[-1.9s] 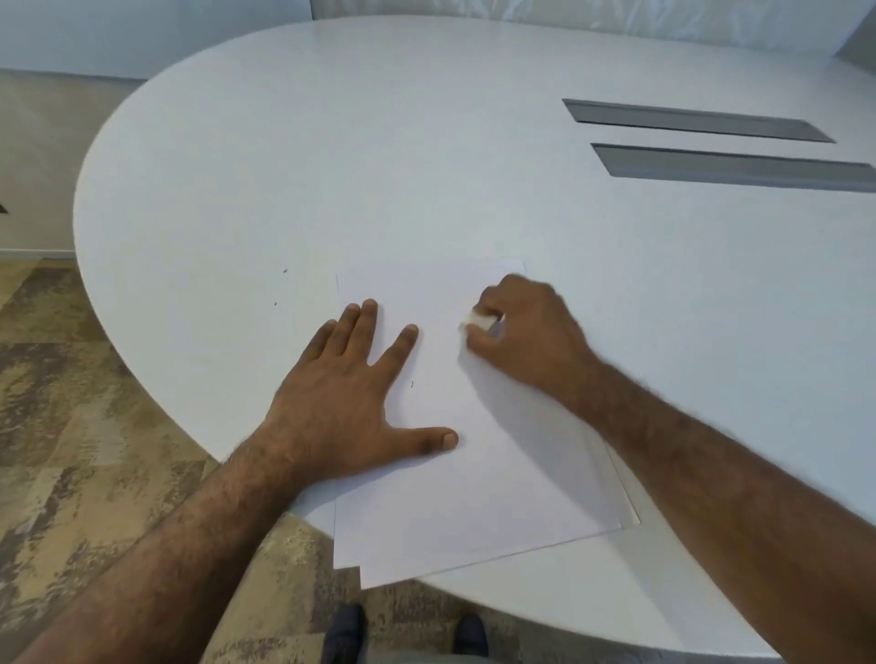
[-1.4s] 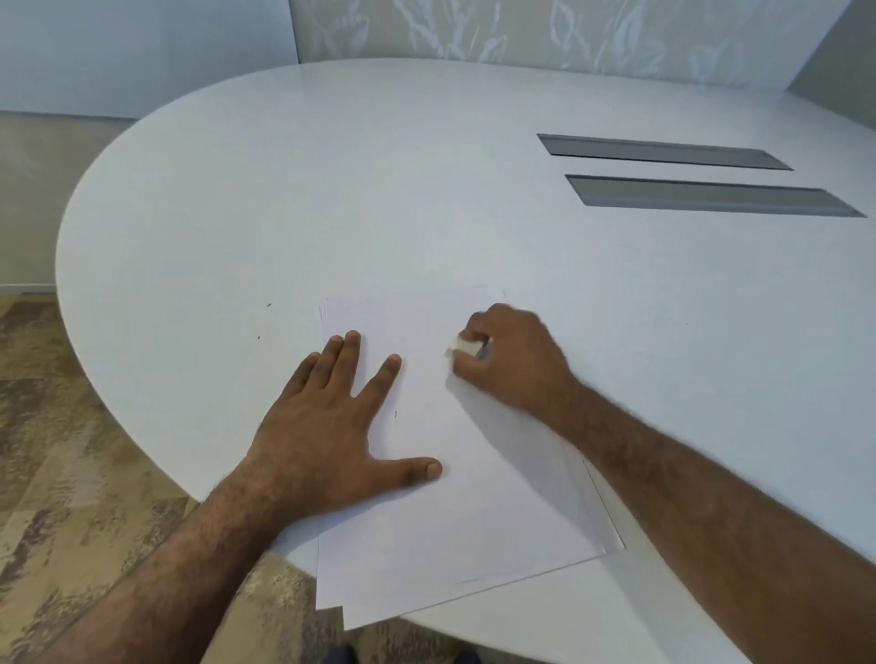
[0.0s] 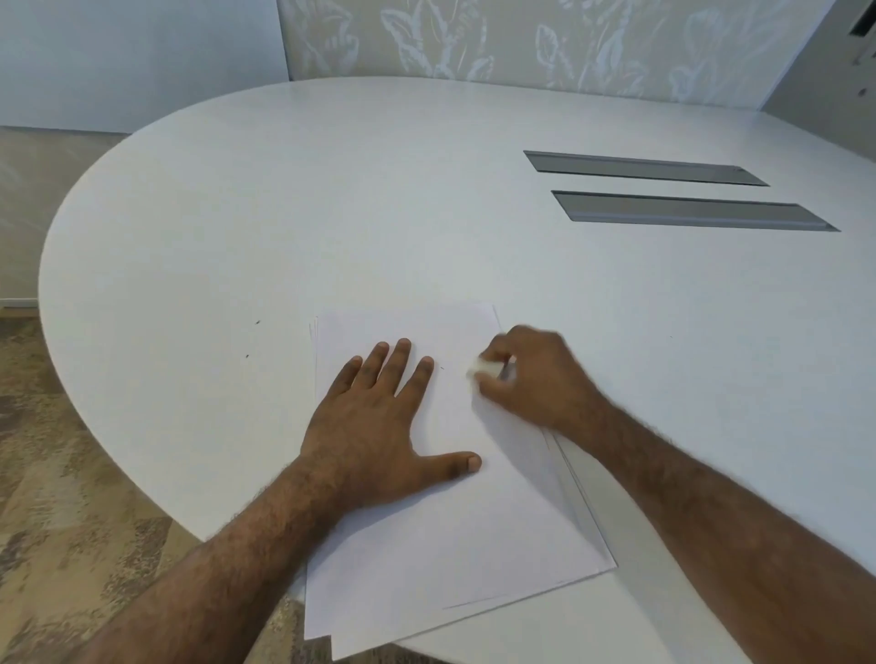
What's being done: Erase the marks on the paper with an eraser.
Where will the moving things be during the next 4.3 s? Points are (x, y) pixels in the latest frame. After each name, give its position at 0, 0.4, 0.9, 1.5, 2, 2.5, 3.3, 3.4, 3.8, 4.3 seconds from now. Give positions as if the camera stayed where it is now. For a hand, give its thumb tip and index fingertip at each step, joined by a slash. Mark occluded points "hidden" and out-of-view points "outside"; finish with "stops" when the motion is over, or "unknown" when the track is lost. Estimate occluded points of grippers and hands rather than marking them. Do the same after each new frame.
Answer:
small white eraser: (489, 368) (457, 401) (457, 382) (463, 399) (468, 372) (459, 386) (413, 413) (412, 415) (374, 480) (377, 496)
left hand: (475, 454)/(425, 345) (477, 459)/(426, 347) (476, 457)/(417, 346) (475, 452)/(416, 343) (475, 455)/(416, 343) (451, 439)/(400, 332) (418, 510)/(346, 372) (417, 526)/(351, 377) (419, 544)/(353, 382) (418, 538)/(354, 382)
right hand: (474, 378)/(480, 365) (445, 403)/(454, 390) (445, 387)/(455, 376) (448, 406)/(458, 396) (459, 372)/(472, 369) (444, 393)/(457, 389) (406, 419)/(409, 402) (399, 432)/(403, 414) (360, 496)/(360, 470) (365, 510)/(368, 484)

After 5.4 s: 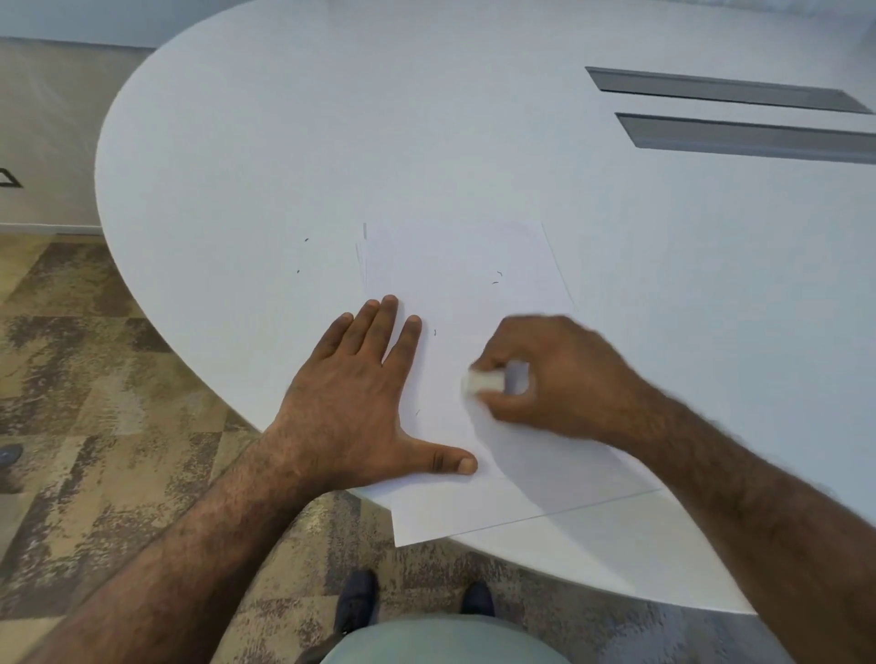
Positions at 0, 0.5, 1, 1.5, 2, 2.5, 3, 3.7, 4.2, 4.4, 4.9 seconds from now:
small white eraser: (485, 382) (458, 407) (529, 359) (500, 397) (536, 365) (569, 335) (537, 364) (490, 381) (501, 349) (530, 316) (516, 313)
left hand: (472, 457)/(411, 301) (471, 455)/(414, 301) (472, 457)/(412, 300) (470, 459)/(445, 315) (472, 465)/(459, 329) (475, 467)/(462, 329) (476, 464)/(464, 329) (474, 462)/(458, 325) (474, 462)/(458, 326) (474, 464)/(459, 327) (473, 459)/(438, 317)
right hand: (474, 397)/(473, 373) (448, 423)/(445, 392) (516, 372)/(523, 354) (483, 415)/(494, 393) (515, 371)/(531, 360) (551, 337)/(566, 332) (527, 368)/(540, 356) (476, 392)/(489, 377) (489, 351)/(503, 343) (514, 318)/(530, 315) (498, 315)/(513, 311)

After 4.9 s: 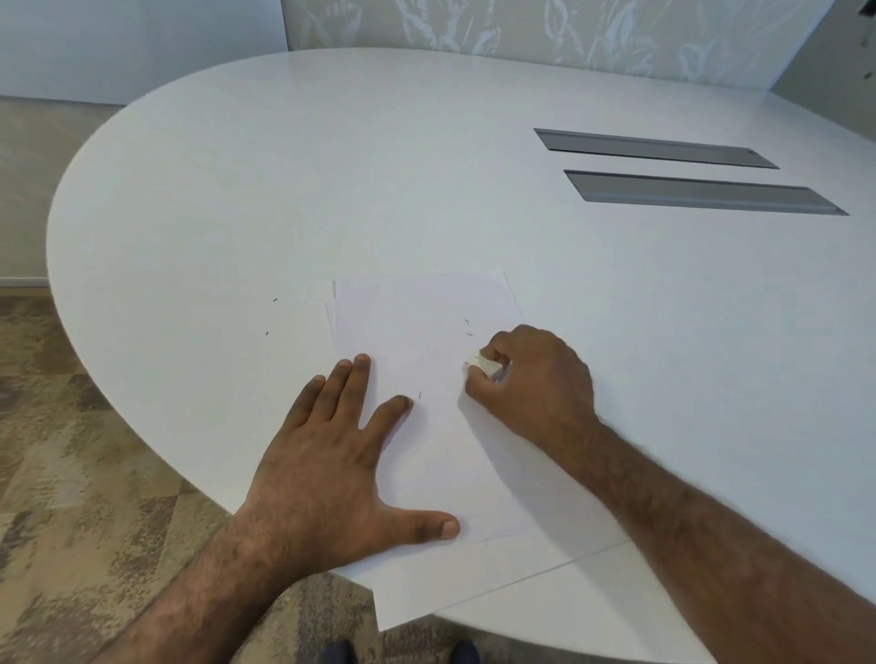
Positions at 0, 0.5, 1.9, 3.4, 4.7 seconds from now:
small white eraser: (485, 366) (432, 388) (514, 314) (503, 333) (521, 327)
left hand: (451, 524)/(409, 374) (453, 518)/(395, 377) (453, 521)/(401, 379) (472, 382)/(466, 323) (474, 369)/(452, 305)
right hand: (468, 368)/(482, 362) (416, 394)/(434, 387) (502, 318)/(509, 319) (504, 325)/(497, 341) (524, 322)/(514, 339)

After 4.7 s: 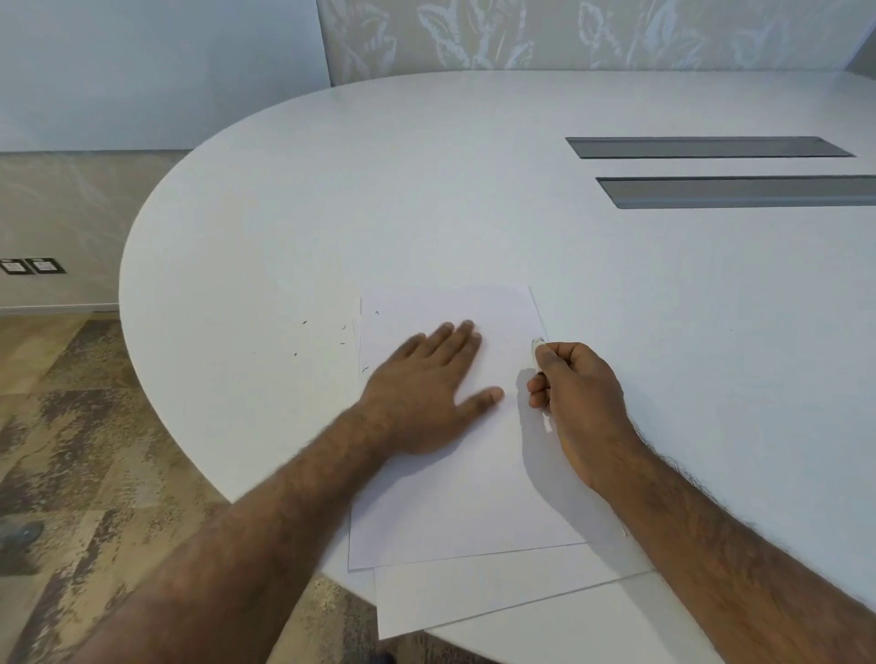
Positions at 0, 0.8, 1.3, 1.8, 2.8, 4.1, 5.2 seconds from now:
small white eraser: (539, 345) (519, 350) (510, 352) (481, 346) (470, 366) (446, 318) (503, 328)
left hand: (491, 388)/(472, 323) (410, 400)/(350, 338) (362, 385)/(334, 336) (411, 414)/(400, 358) (411, 388)/(373, 324) (439, 418)/(378, 318) (475, 363)/(480, 318)
right hand: (542, 339)/(532, 357) (520, 343)/(521, 359) (505, 347)/(510, 359) (479, 351)/(483, 348) (465, 371)/(470, 362) (433, 322)/(440, 315) (505, 326)/(505, 335)

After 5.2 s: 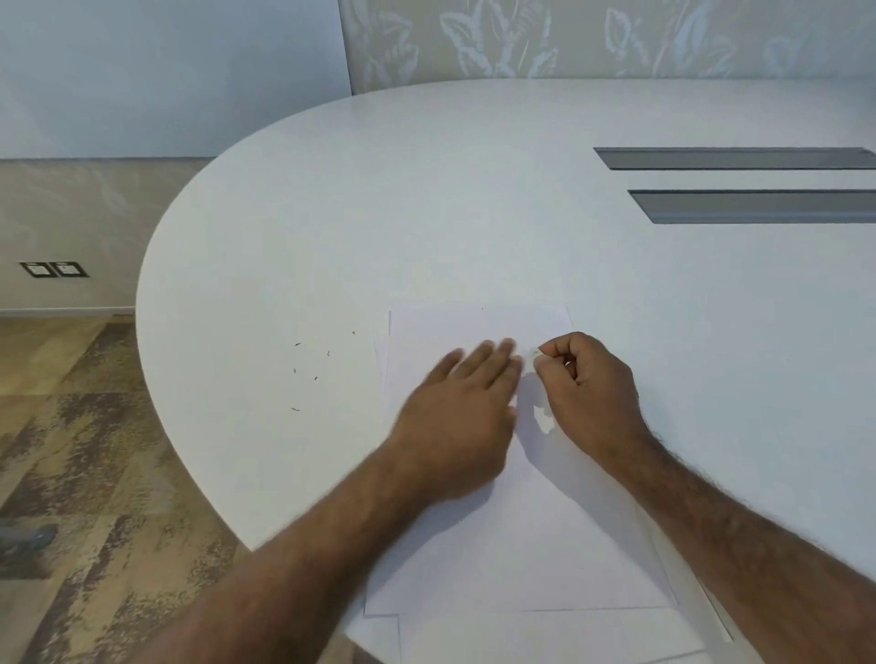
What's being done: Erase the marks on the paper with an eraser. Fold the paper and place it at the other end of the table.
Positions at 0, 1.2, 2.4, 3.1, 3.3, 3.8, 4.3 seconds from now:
small white eraser: (539, 356) (536, 361) (537, 362) (628, 338) (717, 352) (794, 321) (800, 328)
left hand: (510, 395)/(514, 344) (467, 421)/(457, 354) (511, 474)/(485, 391) (455, 422)/(386, 377) (453, 419)/(380, 371) (461, 422)/(382, 375) (404, 330)/(384, 375)
right hand: (541, 354)/(542, 364) (539, 358)/(542, 371) (537, 356)/(541, 368) (623, 331)/(634, 334) (709, 351)/(721, 353) (795, 327)/(811, 331) (575, 397)/(595, 366)

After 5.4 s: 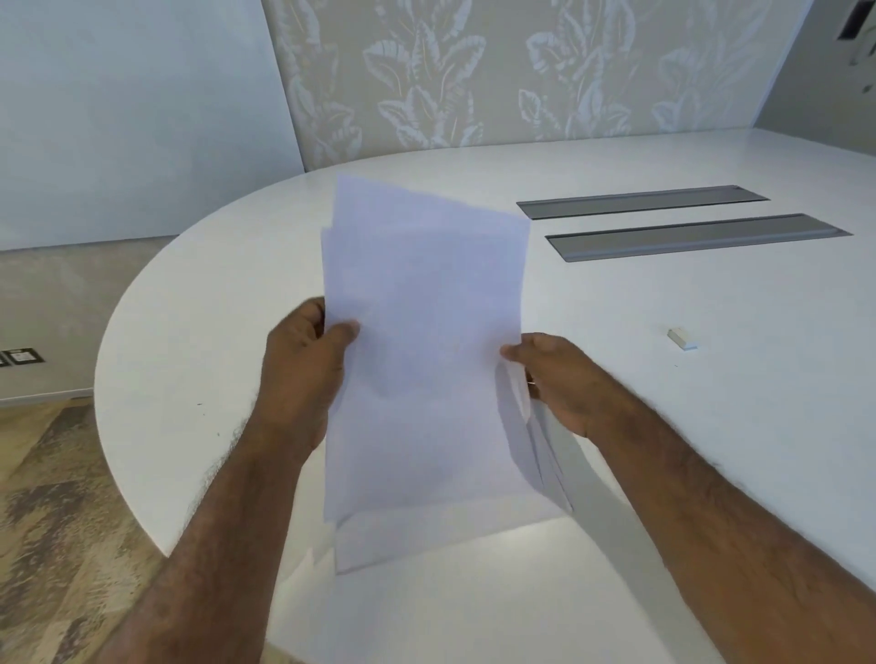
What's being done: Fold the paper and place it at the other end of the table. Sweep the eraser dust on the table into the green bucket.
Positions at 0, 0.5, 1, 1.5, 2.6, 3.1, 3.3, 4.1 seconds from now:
stack of white paper sheets: (428, 367) (444, 226) (445, 255) (448, 253) (593, 243) (584, 274) (591, 269) (595, 279)
left hand: (350, 329)/(363, 313) (345, 247)/(342, 220) (373, 291)/(355, 266) (380, 301)/(372, 279) (535, 272)/(541, 270) (540, 295)/(538, 291) (546, 288)/(536, 295) (489, 326)/(486, 319)
right hand: (500, 351)/(497, 350) (544, 276)/(519, 243) (519, 313)/(511, 291) (517, 308)/(507, 292) (643, 259)/(649, 237) (640, 288)/(646, 272) (650, 265)/(659, 261) (594, 397)/(627, 361)

